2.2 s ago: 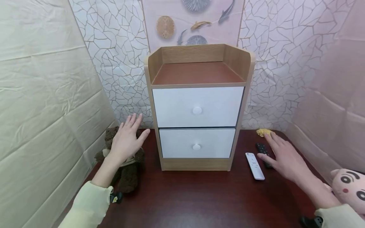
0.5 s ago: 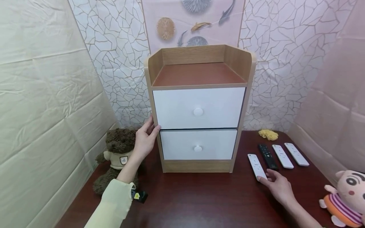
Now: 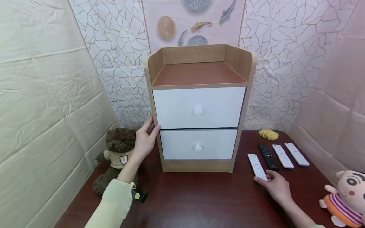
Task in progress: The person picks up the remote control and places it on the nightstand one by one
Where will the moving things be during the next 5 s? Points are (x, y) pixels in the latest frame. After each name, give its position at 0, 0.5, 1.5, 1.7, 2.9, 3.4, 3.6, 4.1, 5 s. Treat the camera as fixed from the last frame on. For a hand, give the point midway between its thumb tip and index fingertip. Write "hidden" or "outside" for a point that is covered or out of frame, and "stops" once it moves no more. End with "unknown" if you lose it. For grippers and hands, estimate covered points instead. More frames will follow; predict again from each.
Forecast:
white remote control: (257, 167) (257, 166) (263, 165) (266, 162) (282, 133) (280, 124) (278, 122) (258, 106) (213, 77)
right hand: (264, 173) (264, 173) (273, 173) (276, 171) (294, 146) (294, 140) (292, 137) (274, 122) (228, 88)

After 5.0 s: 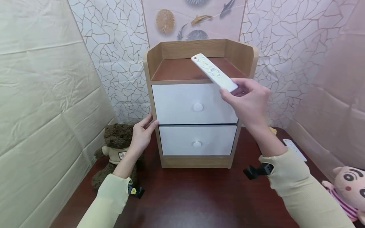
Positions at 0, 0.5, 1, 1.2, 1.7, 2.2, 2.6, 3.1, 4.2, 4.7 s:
white remote control: (214, 72) (198, 63) (189, 63) (185, 65) (179, 68) (177, 68) (174, 69) stops
right hand: (229, 84) (213, 72) (200, 71) (195, 73) (188, 75) (182, 73) (177, 75) (175, 77) (217, 67) (279, 95)

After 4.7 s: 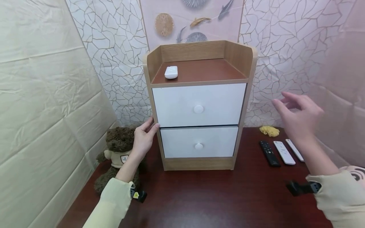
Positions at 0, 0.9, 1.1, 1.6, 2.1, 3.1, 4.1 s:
right hand: (279, 95) (284, 147) (283, 152) (283, 158) (280, 161) (279, 160) (278, 164)

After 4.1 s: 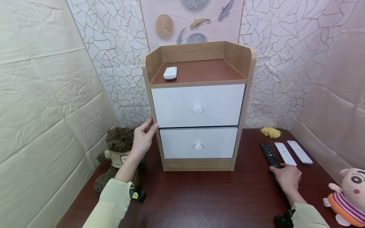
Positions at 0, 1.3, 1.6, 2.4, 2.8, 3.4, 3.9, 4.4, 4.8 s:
black remote control: (270, 156) (278, 149) (280, 141) (285, 120) (285, 113) (274, 102) (239, 89) (216, 65) (199, 56)
right hand: (279, 165) (288, 156) (293, 150) (299, 134) (301, 129) (290, 123) (257, 106) (230, 79) (210, 67)

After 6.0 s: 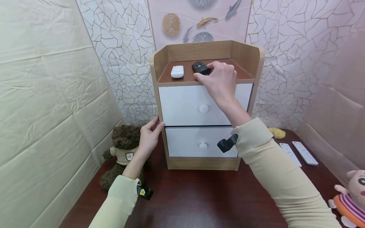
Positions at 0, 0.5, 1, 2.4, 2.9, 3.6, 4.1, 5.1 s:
black remote control: (201, 68) (198, 69) (197, 69) (193, 72) stops
right hand: (204, 71) (201, 72) (200, 72) (238, 73) (289, 97) (299, 135) (300, 152) (299, 159)

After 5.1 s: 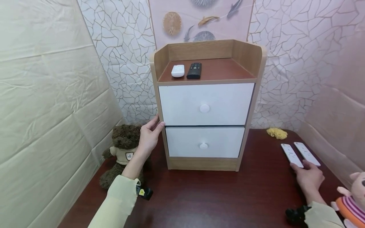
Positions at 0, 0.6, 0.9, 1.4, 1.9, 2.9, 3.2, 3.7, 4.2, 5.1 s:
white remote control: (292, 156) (292, 156) (292, 156) (297, 156) (298, 143) (298, 111) (297, 105) (286, 94) (259, 78) (227, 62)
right hand: (301, 160) (299, 164) (301, 164) (307, 162) (305, 149) (309, 125) (313, 120) (305, 112) (278, 93) (239, 71)

